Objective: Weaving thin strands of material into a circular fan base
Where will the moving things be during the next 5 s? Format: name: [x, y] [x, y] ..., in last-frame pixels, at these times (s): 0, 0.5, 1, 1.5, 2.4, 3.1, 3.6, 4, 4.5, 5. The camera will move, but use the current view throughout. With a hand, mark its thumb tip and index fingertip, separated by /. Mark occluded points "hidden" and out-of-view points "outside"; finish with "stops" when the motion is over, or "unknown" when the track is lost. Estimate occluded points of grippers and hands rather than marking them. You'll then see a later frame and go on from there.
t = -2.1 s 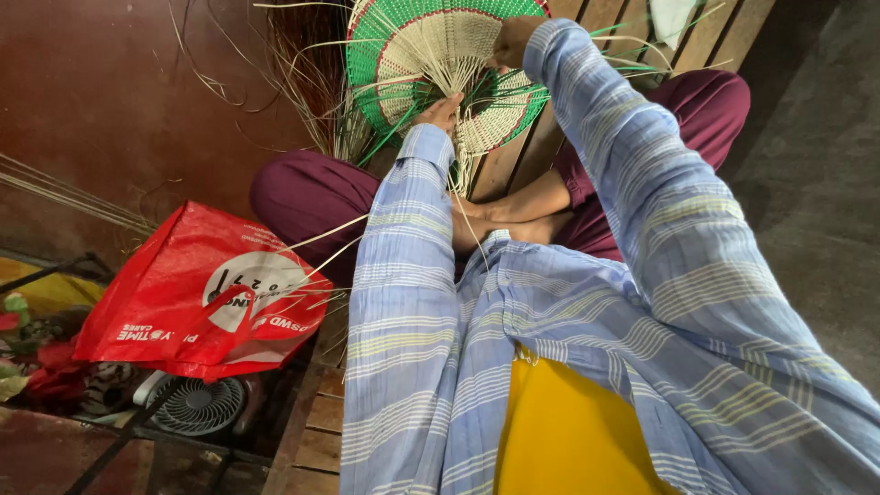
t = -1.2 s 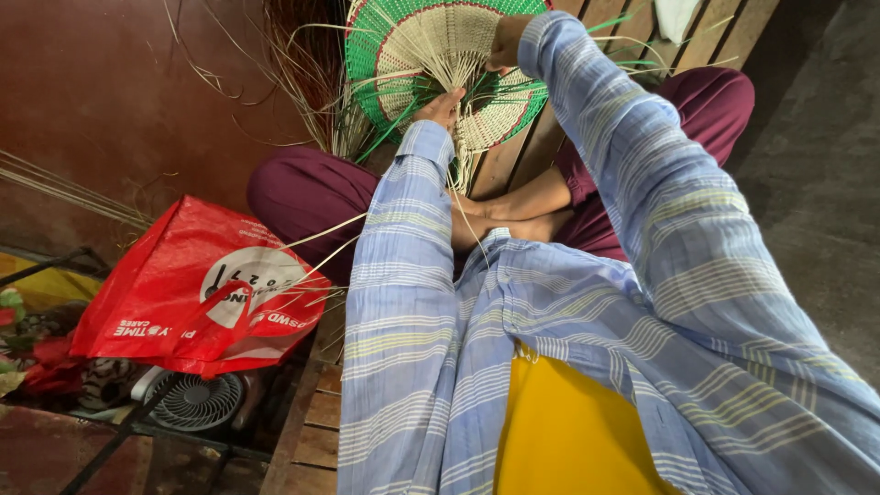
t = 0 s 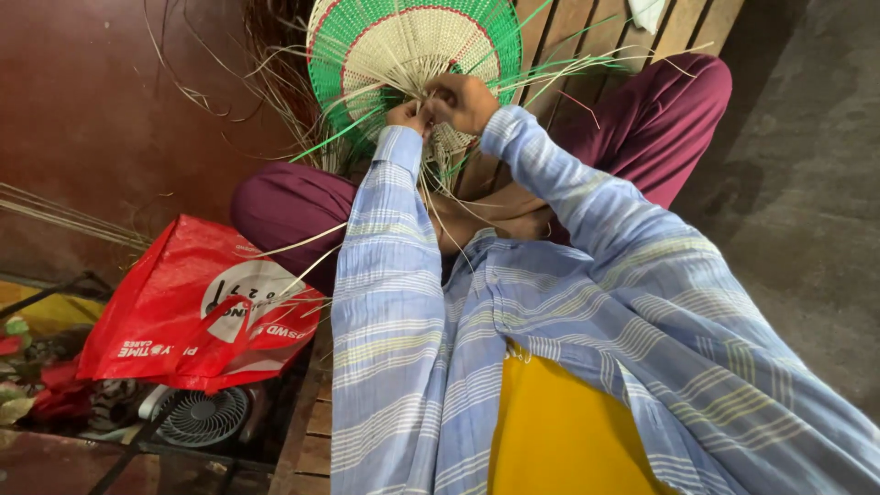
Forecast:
left hand: [436, 99]/[427, 121] [427, 106]/[429, 106] [433, 99]/[425, 101] [422, 102]/[428, 114] [416, 123]/[426, 133] [443, 112]/[463, 101] outside [392, 102]/[367, 104] [387, 91]/[375, 107] [438, 127]/[429, 138]
right hand: [429, 103]/[425, 92] [435, 100]/[433, 98] [436, 118]/[439, 120] [431, 114]/[430, 137] [425, 119]/[420, 109] [424, 118]/[424, 128] [424, 106]/[431, 129] stops

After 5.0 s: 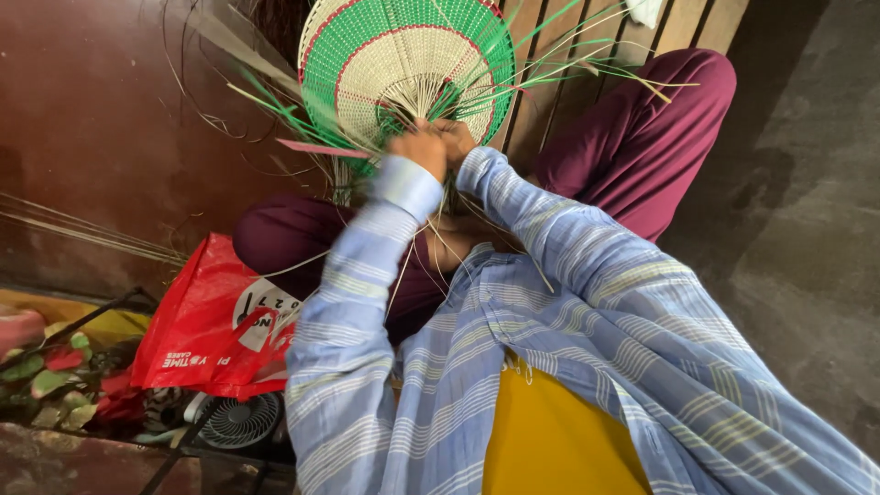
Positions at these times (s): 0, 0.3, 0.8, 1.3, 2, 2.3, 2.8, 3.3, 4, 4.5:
round green and cream woven fan: [408, 74] [414, 74] [421, 74] [421, 74] [422, 74] [421, 73] [419, 76] [423, 76] [432, 77] [432, 76]
left hand: [431, 142]/[424, 153] [461, 181]/[460, 190] [462, 123]/[456, 117] [418, 137]/[409, 132] [433, 152]/[412, 134] [435, 140]/[423, 136] [426, 134]/[425, 149] [435, 138]/[436, 143] [427, 117]/[432, 127] [427, 113]/[429, 120]
right hand: [416, 120]/[423, 137] [420, 143]/[426, 143] [432, 140]/[433, 146] [431, 134]/[438, 146] [435, 127]/[443, 140] [439, 125]/[444, 140] [434, 130]/[434, 141] [448, 140]/[452, 150] [464, 167]/[470, 182] [460, 172]/[465, 183]

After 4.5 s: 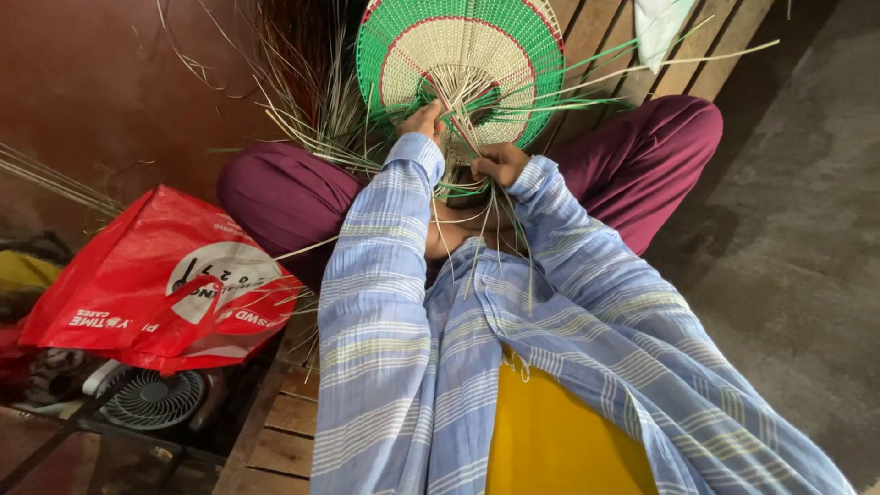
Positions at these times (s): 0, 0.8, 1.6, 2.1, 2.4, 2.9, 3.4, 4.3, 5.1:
left hand: [442, 103]/[441, 110] [446, 110]/[444, 119] [441, 109]/[443, 115] [446, 126]/[447, 135] [449, 121]/[438, 136] [449, 120]/[447, 125] [437, 121]/[448, 124] [456, 111]/[450, 128] [458, 110]/[454, 132]
right hand: [470, 162]/[472, 174] [463, 116]/[455, 132] [450, 120]/[447, 138] [463, 128]/[456, 120] [455, 132]/[462, 131] [455, 138]/[457, 149] [424, 93]/[421, 109] [467, 150]/[472, 147] [484, 154]/[493, 153]

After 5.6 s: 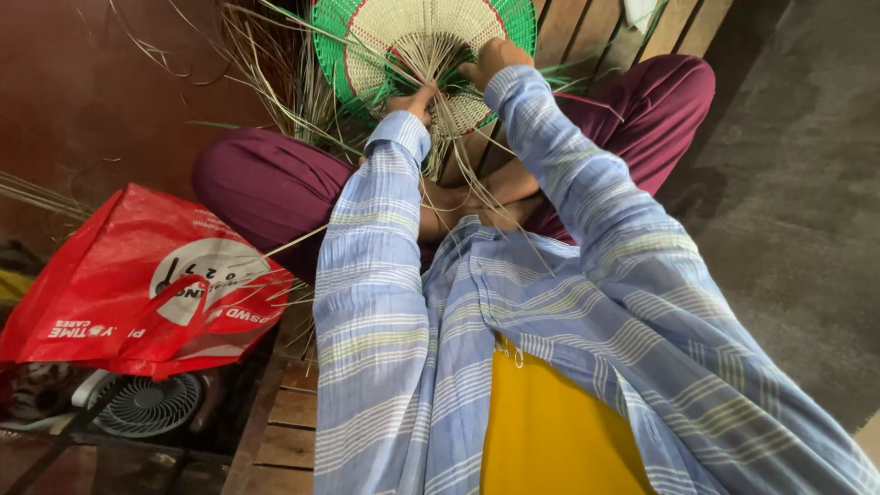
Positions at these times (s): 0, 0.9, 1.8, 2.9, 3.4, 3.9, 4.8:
left hand: [435, 86]/[428, 112] [440, 86]/[430, 110] [428, 105]/[420, 106] [427, 89]/[423, 95] [429, 90]/[424, 94] [421, 90]/[407, 86] [424, 71]/[416, 92]
right hand: [459, 65]/[492, 71] [468, 87]/[481, 69] [414, 143]/[433, 126] [434, 75]/[432, 80] [440, 80]/[440, 78] [429, 125]/[442, 98] [522, 94]/[514, 94]

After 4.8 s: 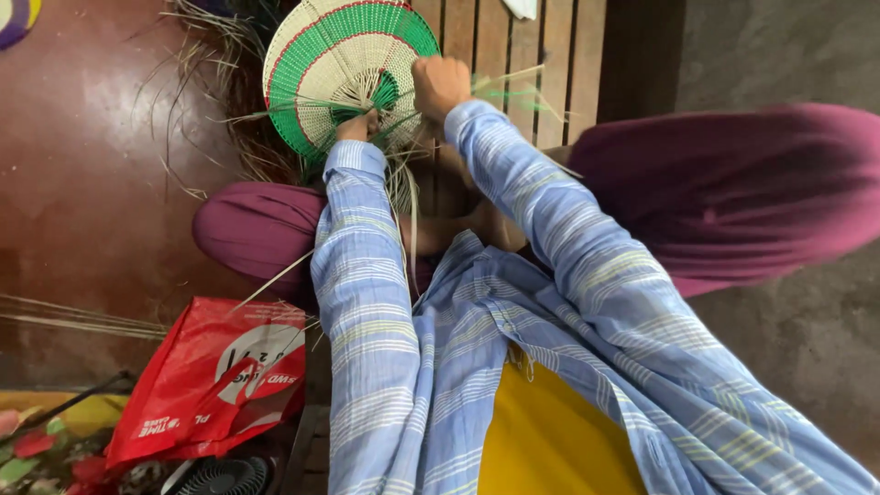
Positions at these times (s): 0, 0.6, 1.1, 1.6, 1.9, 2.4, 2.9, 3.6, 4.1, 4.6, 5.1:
round green and cream woven fan: [352, 77] [389, 65] [403, 55] [396, 55] [420, 67] [409, 60] [411, 55] [402, 65] [398, 65] [400, 70] [405, 73]
left hand: [376, 112]/[376, 131] [408, 96]/[404, 111] [423, 87]/[422, 96] [408, 86]/[399, 93] [414, 99]/[427, 105] [426, 112]/[427, 126] [424, 106]/[422, 127] [414, 122]/[408, 126] [418, 121]/[409, 126] [421, 128]/[417, 135] [419, 126]/[417, 130]
right hand: [432, 85]/[425, 87] [479, 89]/[468, 89] [448, 98]/[459, 65] [442, 118]/[457, 96] [468, 118]/[459, 99] [489, 108]/[481, 98] [490, 112]/[482, 95] [510, 87]/[516, 35] [429, 97]/[432, 96] [424, 120]/[424, 109] [430, 115]/[430, 121]

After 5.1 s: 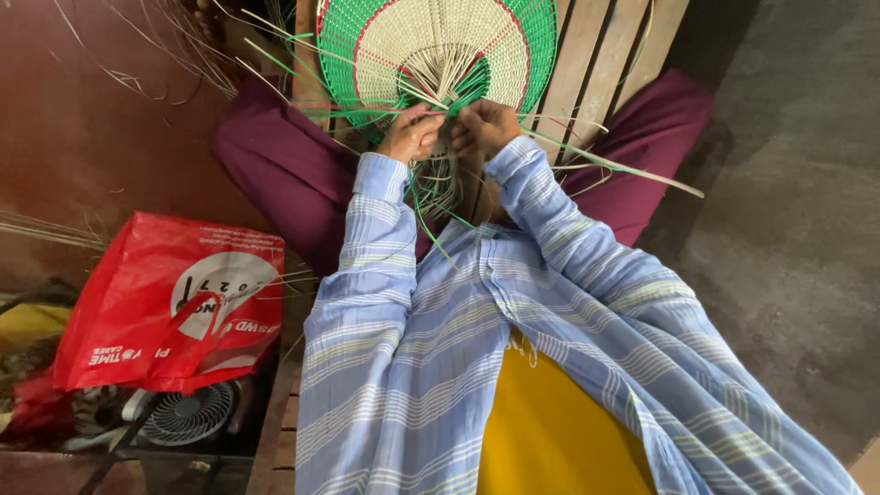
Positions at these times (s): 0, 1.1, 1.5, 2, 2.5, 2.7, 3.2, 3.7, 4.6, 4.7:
left hand: [442, 118]/[439, 121] [447, 119]/[435, 126] [442, 119]/[433, 127] [443, 130]/[432, 134] [440, 118]/[444, 126] [436, 117]/[439, 121] [434, 139]/[433, 148] [398, 268]/[382, 280] [436, 121]/[431, 114] [437, 122]/[432, 115]
right hand: [461, 113]/[457, 118] [464, 114]/[455, 122] [460, 123]/[455, 137] [445, 124]/[446, 139] [444, 130]/[449, 130] [451, 130]/[448, 127] [451, 117]/[452, 123] [436, 112]/[446, 130] [440, 110]/[453, 127] [442, 110]/[453, 128]

